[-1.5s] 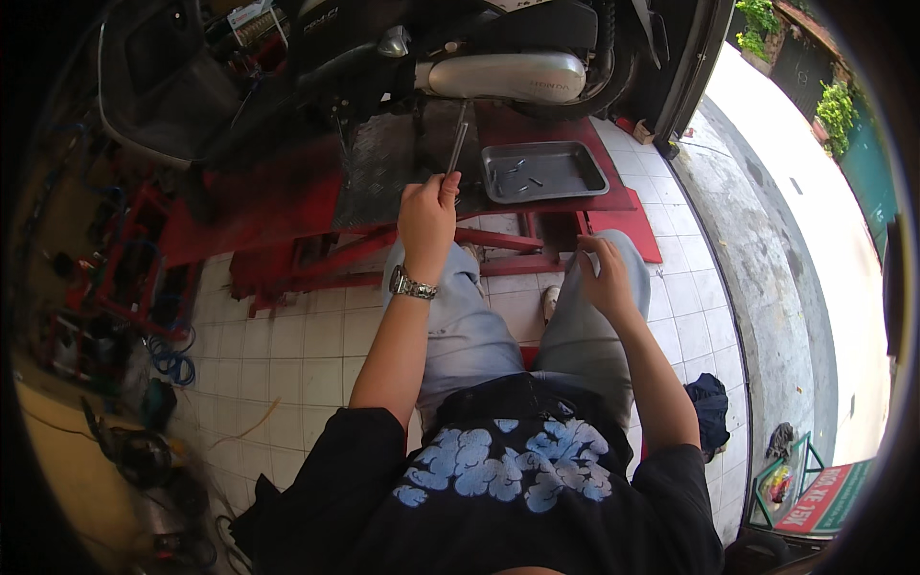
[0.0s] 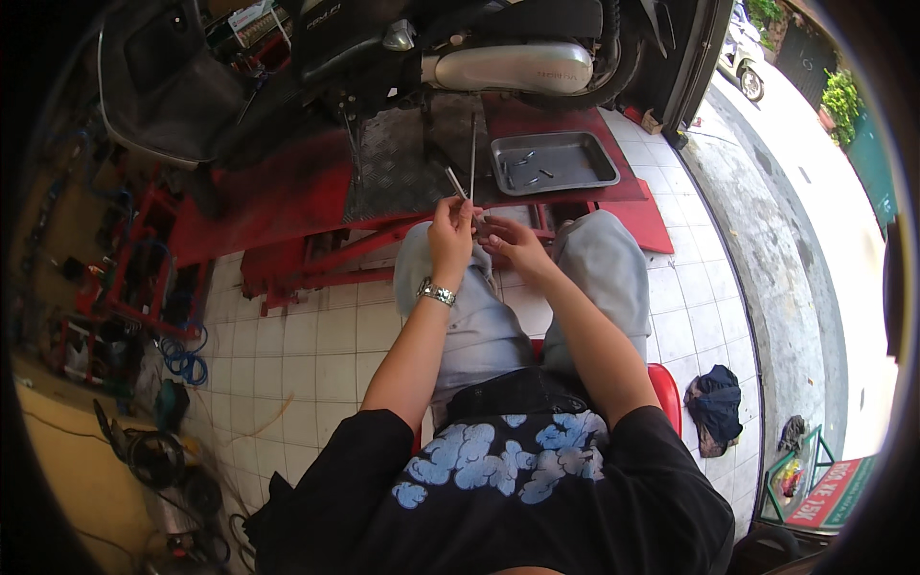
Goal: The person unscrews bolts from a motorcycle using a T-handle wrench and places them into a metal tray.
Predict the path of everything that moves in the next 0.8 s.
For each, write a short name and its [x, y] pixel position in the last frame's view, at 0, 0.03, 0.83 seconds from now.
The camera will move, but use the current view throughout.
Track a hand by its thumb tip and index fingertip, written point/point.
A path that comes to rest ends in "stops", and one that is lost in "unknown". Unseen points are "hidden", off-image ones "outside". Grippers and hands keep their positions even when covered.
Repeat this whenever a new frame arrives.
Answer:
metal T-handle wrench: [470, 187] [468, 189] [449, 168]
left hand: [470, 201]/[467, 203] [465, 199]/[465, 202] [445, 173]/[455, 187]
right hand: [489, 236]/[483, 218] [488, 237]/[483, 218] [483, 237]/[492, 200]

